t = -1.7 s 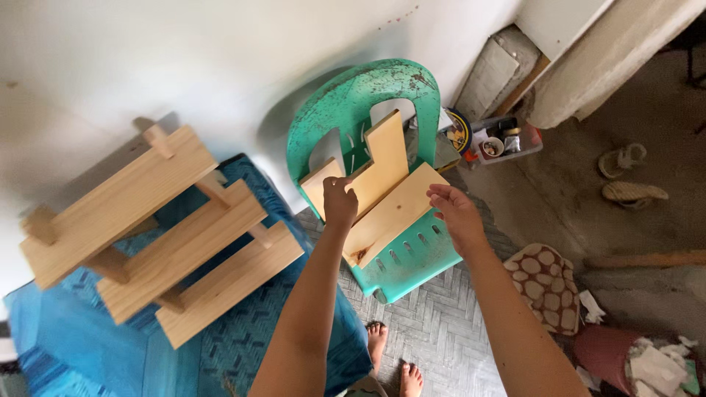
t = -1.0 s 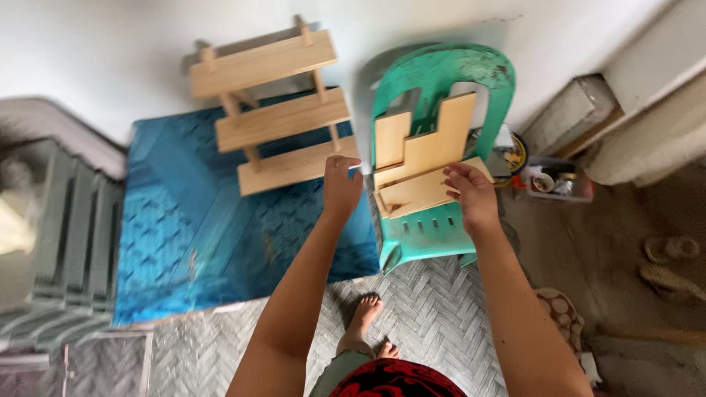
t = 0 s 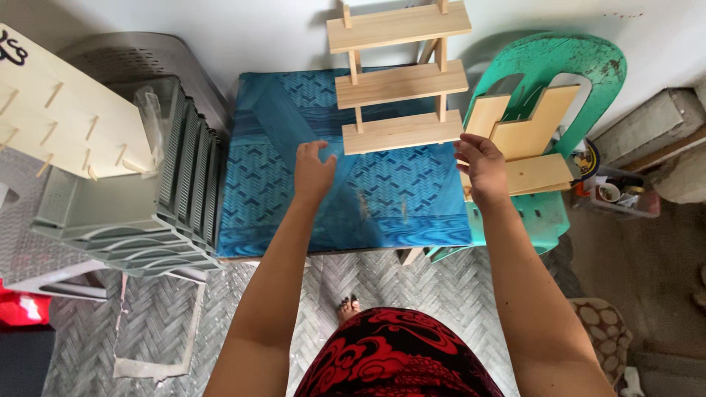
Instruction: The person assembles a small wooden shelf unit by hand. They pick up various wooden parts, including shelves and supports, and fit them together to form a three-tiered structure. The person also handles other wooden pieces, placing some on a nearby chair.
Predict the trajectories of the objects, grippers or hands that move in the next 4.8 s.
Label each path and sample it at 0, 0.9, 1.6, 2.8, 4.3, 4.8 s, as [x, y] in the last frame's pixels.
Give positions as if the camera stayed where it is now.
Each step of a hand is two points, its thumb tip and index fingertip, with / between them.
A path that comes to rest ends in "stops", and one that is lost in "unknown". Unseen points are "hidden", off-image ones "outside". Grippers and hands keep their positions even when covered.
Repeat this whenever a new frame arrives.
notched wooden shelf board: [403, 132] [403, 132] [403, 132] [401, 160] [341, 212] [344, 214]
notched wooden shelf board: [402, 84] [402, 84] [402, 84] [406, 114] [354, 173] [359, 174]
notched wooden shelf board: [398, 26] [398, 26] [398, 26] [413, 62] [385, 121] [387, 122]
slotted wooden support with folding leg: [354, 66] [354, 66] [354, 66] [359, 99] [322, 137] [327, 135]
slotted wooden support with folding leg: [441, 55] [441, 55] [441, 55] [453, 95] [408, 179] [412, 174]
left hand: [332, 156]/[324, 143] [367, 101]/[346, 83] [387, 72]/[363, 62] [371, 83]/[364, 83] [346, 119]/[344, 113] [349, 120]/[346, 112]
right hand: [463, 144]/[461, 137] [456, 86]/[469, 76] [443, 68]/[468, 54] [445, 76]/[457, 82] [412, 155]/[419, 169] [411, 151]/[420, 165]

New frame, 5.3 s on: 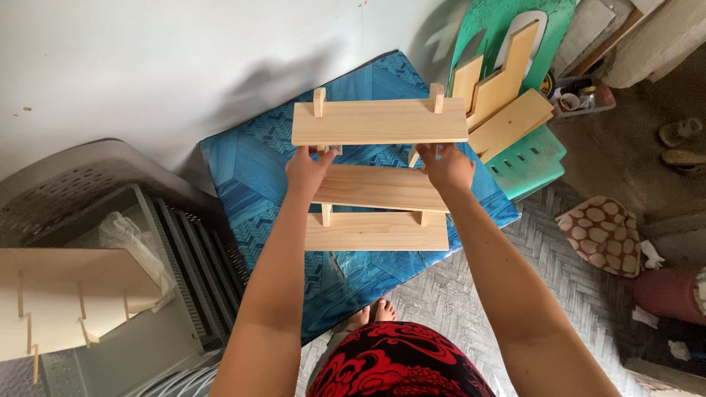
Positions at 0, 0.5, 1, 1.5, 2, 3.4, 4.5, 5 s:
notched wooden shelf board: [376, 232] [376, 232] [376, 232] [376, 232] [378, 234] [390, 242] [397, 260] [410, 274]
left hand: [335, 149]/[315, 140] [303, 170]/[289, 160] [297, 198]/[291, 177] [320, 213]/[331, 191] [318, 208]/[338, 190] [399, 218]/[412, 195] [407, 213]/[417, 188] [396, 248]/[388, 242]
right hand: [417, 145]/[435, 145] [428, 170]/[440, 161] [402, 219]/[411, 216] [372, 247]/[378, 249] [370, 240]/[370, 241] [443, 251]/[435, 253] [454, 272]/[450, 271] [494, 273]/[485, 267]

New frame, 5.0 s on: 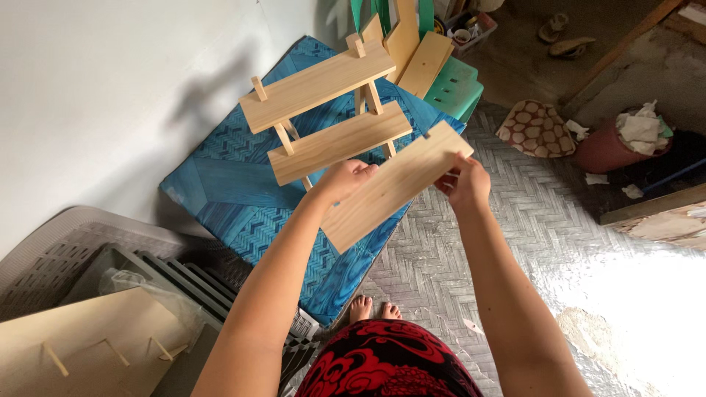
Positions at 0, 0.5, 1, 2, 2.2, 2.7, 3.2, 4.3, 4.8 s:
notched wooden shelf board: [397, 185] [367, 156] [358, 128] [420, 117] [414, 121] [412, 121] [399, 113] stops
notched wooden shelf board: [340, 142] [340, 142] [340, 142] [340, 142] [340, 142] [340, 142] [340, 142] [344, 149] [352, 160]
left hand: [376, 170]/[368, 174] [351, 162]/[355, 153] [348, 154]/[353, 141] [315, 151]/[314, 143] [305, 154]/[305, 147] [286, 159]/[285, 152] [274, 137]/[253, 103] [286, 123]/[269, 89] [286, 120]/[266, 88]
right hand: [461, 154]/[453, 156] [401, 161]/[401, 155] [383, 181]/[384, 166] [438, 149]/[438, 141] [436, 150]/[433, 141] [434, 146]/[433, 141] [353, 164]/[353, 165] [335, 160]/[334, 162] [344, 171]/[343, 173]

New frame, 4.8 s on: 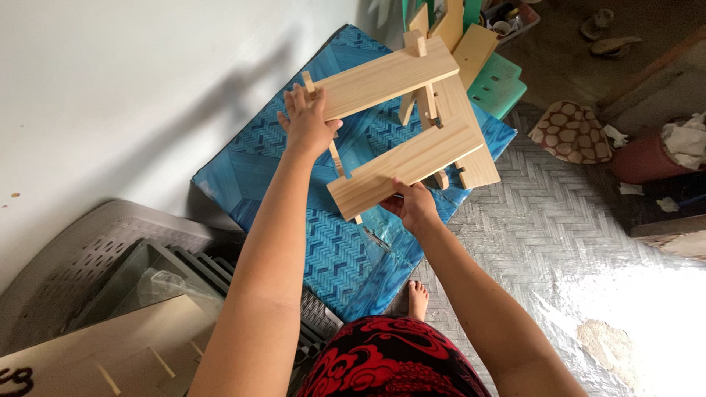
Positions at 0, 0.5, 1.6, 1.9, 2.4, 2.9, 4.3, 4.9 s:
notched wooden shelf board: [406, 167] [476, 150] [460, 126] [455, 129] [460, 126] [471, 133] stops
notched wooden shelf board: [378, 81] [378, 81] [378, 81] [378, 81] [378, 81] [378, 81] [374, 98] [367, 98]
slotted wooden support with folding leg: [334, 153] [334, 153] [334, 153] [334, 153] [334, 153] [334, 153] [328, 157] [295, 165]
left hand: [341, 122]/[322, 87] [359, 133]/[340, 109] [347, 158]/[325, 140] [345, 159]/[320, 142] [340, 150]/[316, 133] [321, 127]/[298, 105] [300, 82]/[292, 78] [253, 126]/[245, 120]
right hand: [396, 178]/[393, 178] [464, 169]/[463, 165] [474, 125]/[472, 111] [470, 125]/[471, 113] [474, 121]/[475, 110] [410, 112]/[412, 116] [362, 107]/[355, 114] [360, 105]/[356, 114]

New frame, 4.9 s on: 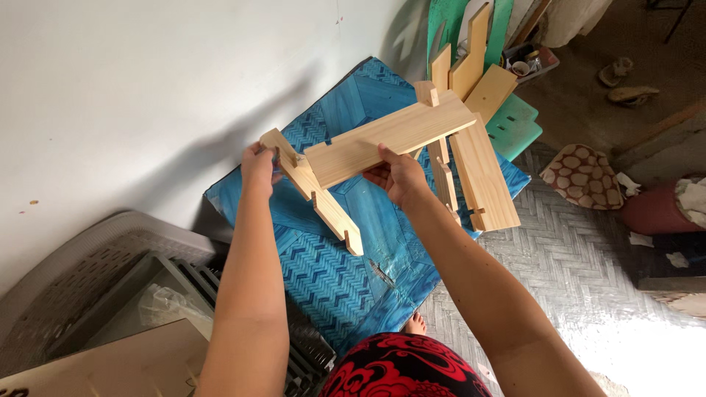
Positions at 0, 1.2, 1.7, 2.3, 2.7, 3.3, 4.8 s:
notched wooden shelf board: [389, 138] [387, 141] [402, 148] [417, 155] [419, 160] [403, 169] [504, 162]
slotted wooden support with folding leg: [310, 191] [324, 209] stops
slotted wooden support with folding leg: [439, 162] [439, 162] [451, 168] [451, 168] [449, 167] [425, 130] [383, 161]
left hand: [273, 150]/[266, 142] [321, 116]/[312, 104] [421, 105]/[442, 89] [423, 109]/[427, 107] [425, 112]/[428, 108] [381, 102]/[374, 92] [374, 134]/[372, 128]
right hand: [382, 143]/[376, 150] [381, 148]/[375, 153] [389, 162]/[384, 160] [399, 170]/[391, 174] [405, 174]/[397, 178] [413, 171]/[404, 162] [517, 161]/[523, 141]

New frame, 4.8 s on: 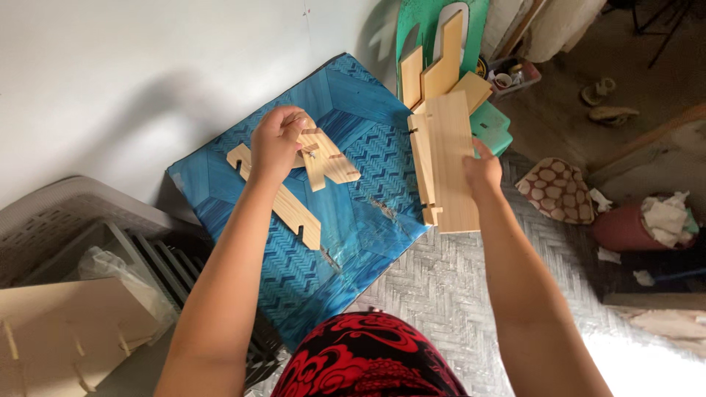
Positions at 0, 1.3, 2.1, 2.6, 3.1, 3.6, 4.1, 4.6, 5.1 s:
notched wooden shelf board: [455, 162] [436, 164] stops
slotted wooden support with folding leg: [280, 200] [280, 200] [280, 200] [280, 200] [280, 200] [280, 200] [269, 193] [268, 194] [264, 178]
slotted wooden support with folding leg: [320, 149] [337, 143] [336, 170] [331, 174] [350, 181] [399, 161] [395, 162] stops
left hand: [302, 119]/[303, 113] [316, 112]/[316, 107] [322, 164]/[299, 148] [337, 175]/[330, 163] [344, 176]/[346, 176] [285, 204]/[258, 203] [296, 206]/[261, 217] [296, 210]/[256, 216] [281, 197]/[267, 192]
right hand: [466, 161]/[474, 142] [406, 160]/[411, 142] [344, 202]/[342, 190] [334, 212]/[344, 171] [353, 215]/[360, 175] [390, 187]/[404, 154] [378, 191]/[398, 159] [384, 192]/[398, 167] [378, 186]/[384, 166]

